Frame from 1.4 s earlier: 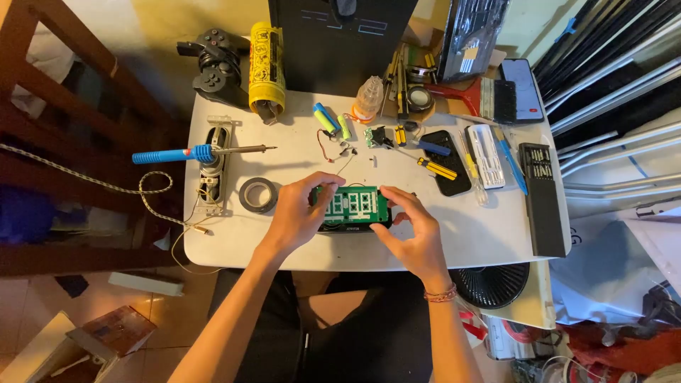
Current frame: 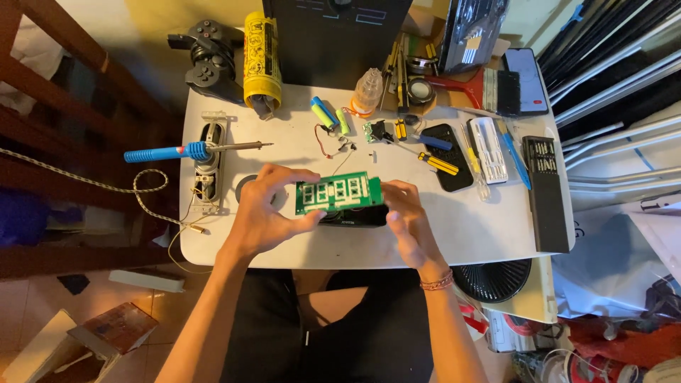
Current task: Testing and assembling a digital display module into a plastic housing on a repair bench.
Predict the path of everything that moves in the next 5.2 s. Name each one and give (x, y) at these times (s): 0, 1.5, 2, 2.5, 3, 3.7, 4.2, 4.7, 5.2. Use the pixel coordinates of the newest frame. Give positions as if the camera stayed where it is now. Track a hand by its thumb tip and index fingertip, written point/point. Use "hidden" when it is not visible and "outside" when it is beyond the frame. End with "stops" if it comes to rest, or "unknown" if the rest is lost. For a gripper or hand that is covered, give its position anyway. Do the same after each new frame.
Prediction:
green digital display circuit board: (338, 194) (351, 204) (353, 203) (354, 209) (358, 208) stops
left hand: (324, 213)/(315, 180) (333, 220)/(341, 196) (341, 221)/(343, 200) (337, 206)/(330, 172) (343, 206)/(325, 175) (339, 207)/(325, 176) (337, 209)/(327, 177) (330, 213)/(327, 179) (329, 220)/(325, 183)
right hand: (392, 210)/(367, 191) (379, 229)/(393, 197) (369, 231)/(390, 182) (361, 235)/(384, 186) (381, 224)/(390, 185) (385, 216)/(390, 185) stops

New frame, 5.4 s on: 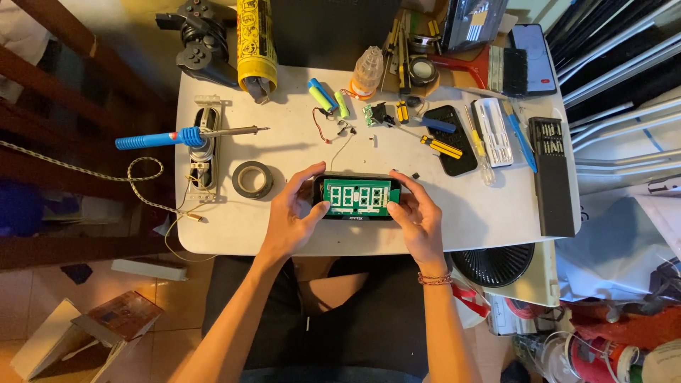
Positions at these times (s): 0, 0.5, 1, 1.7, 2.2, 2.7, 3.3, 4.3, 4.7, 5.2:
left hand: (328, 206)/(325, 168) (328, 202)/(323, 167) (330, 203)/(323, 167) (329, 206)/(321, 166) (329, 206)/(320, 168) (341, 206)/(318, 167) (342, 203)/(331, 175) (332, 204)/(326, 171) (323, 199)/(323, 200) (336, 191)/(332, 193)

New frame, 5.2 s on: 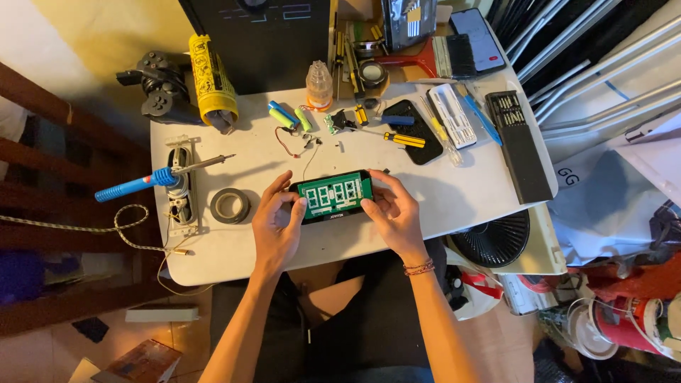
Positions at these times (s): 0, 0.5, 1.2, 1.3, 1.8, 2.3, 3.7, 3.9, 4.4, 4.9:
left hand: (304, 199)/(302, 202) (309, 195)/(306, 203) (306, 196)/(305, 202) (307, 193)/(305, 201) (304, 191)/(304, 201) (297, 194)/(299, 201) (310, 194)/(311, 197) (308, 192)/(309, 196) (310, 193)/(308, 200) (322, 196)/(298, 175)
right hand: (362, 199)/(368, 173) (361, 203)/(372, 172) (360, 203)/(373, 169) (362, 201)/(373, 169) (364, 199)/(373, 169) (371, 200)/(374, 169) (372, 207)/(373, 171) (372, 207)/(373, 171) (376, 212)/(371, 176) (377, 214)/(371, 176)

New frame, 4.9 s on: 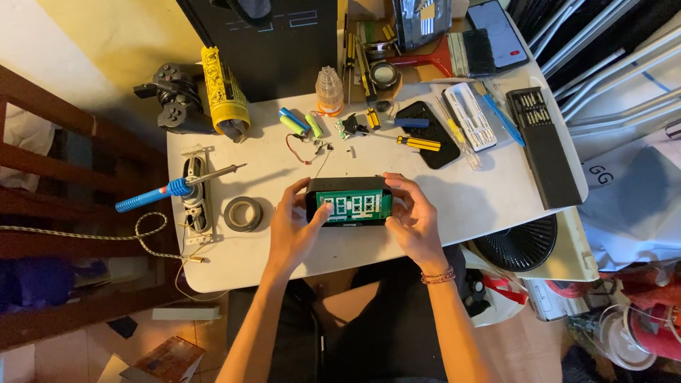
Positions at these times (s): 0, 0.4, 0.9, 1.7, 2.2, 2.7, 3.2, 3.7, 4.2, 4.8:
green digital display circuit board: (353, 205) (354, 205) (355, 201) (363, 206) (355, 191) (352, 192) (357, 194) (359, 196) (353, 186) (352, 186)
black plastic housing: (348, 200) (349, 201) (351, 202) (360, 210) (352, 200) (351, 200) (354, 198) (357, 199) (351, 199) (350, 200)
left hand: (332, 205)/(309, 183) (333, 203)/(311, 183) (336, 201)/(314, 185) (351, 222)/(340, 190) (335, 203)/(337, 191) (329, 201)/(332, 189) (336, 209)/(331, 187) (336, 208)/(329, 188) (327, 197)/(327, 185) (314, 200)/(326, 186)
right hand: (389, 222)/(382, 184) (391, 220)/(385, 182) (391, 217)/(387, 178) (399, 182)/(387, 174) (394, 170)/(383, 167) (394, 172)/(384, 166) (389, 178)/(386, 165) (384, 181)/(385, 164) (384, 178)/(383, 159) (383, 185)/(385, 164)

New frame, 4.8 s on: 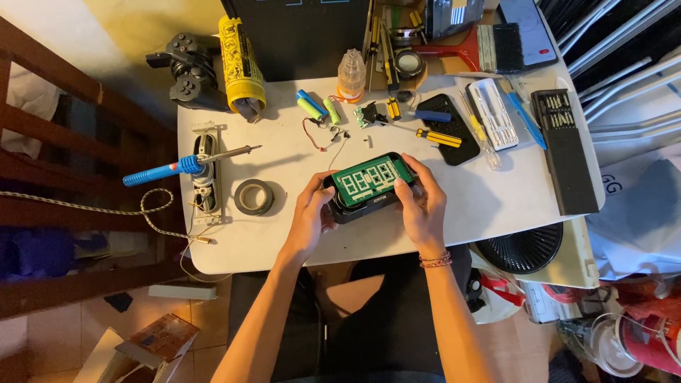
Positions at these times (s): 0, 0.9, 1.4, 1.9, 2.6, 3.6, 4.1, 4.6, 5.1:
green digital display circuit board: (370, 179) (375, 177) (371, 175) (370, 175) (423, 166) (409, 169) (410, 156) stops
left hand: (331, 190)/(343, 176) (326, 194)/(321, 170) (338, 191)/(334, 187) (345, 177)/(343, 189) (347, 190)/(339, 173) (351, 200)/(340, 176) (353, 202)/(340, 178) (337, 195)/(338, 180) (339, 193)/(341, 178)
right hand: (402, 180)/(405, 158) (391, 185)/(413, 152) (388, 187)/(407, 154) (375, 196)/(395, 156) (406, 181)/(428, 157) (394, 174)/(417, 154) (363, 209)/(367, 199) (361, 208)/(367, 207) (362, 207)/(367, 207)

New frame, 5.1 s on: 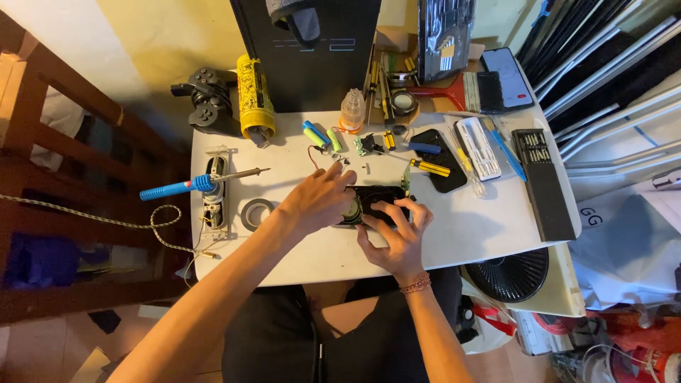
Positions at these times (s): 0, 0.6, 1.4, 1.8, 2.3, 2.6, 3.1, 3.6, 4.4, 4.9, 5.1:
black plastic housing: (370, 205) (372, 205) (350, 208) (351, 212) (350, 212) (352, 211) (350, 214) stops
small round speaker: (350, 209) (346, 209) (338, 210) (340, 213) (345, 213) (344, 212) (344, 199) (343, 201) (326, 201) stops
left hand: (338, 212)/(341, 198) (340, 204)/(346, 201) (347, 235)/(329, 181) (344, 242)/(330, 191) (341, 242)/(329, 191) (342, 241)/(331, 191) (343, 242)/(327, 190) (334, 213)/(332, 212) (315, 208)/(323, 219) stops
right hand: (360, 223)/(364, 224) (356, 223)/(364, 223) (342, 217)/(339, 201) (334, 225)/(349, 207) (337, 220)/(349, 210) (340, 222)/(352, 210) (341, 204)/(345, 194) (350, 194)/(348, 190) (347, 213)/(340, 192) (341, 218)/(333, 187) (336, 221)/(330, 187)

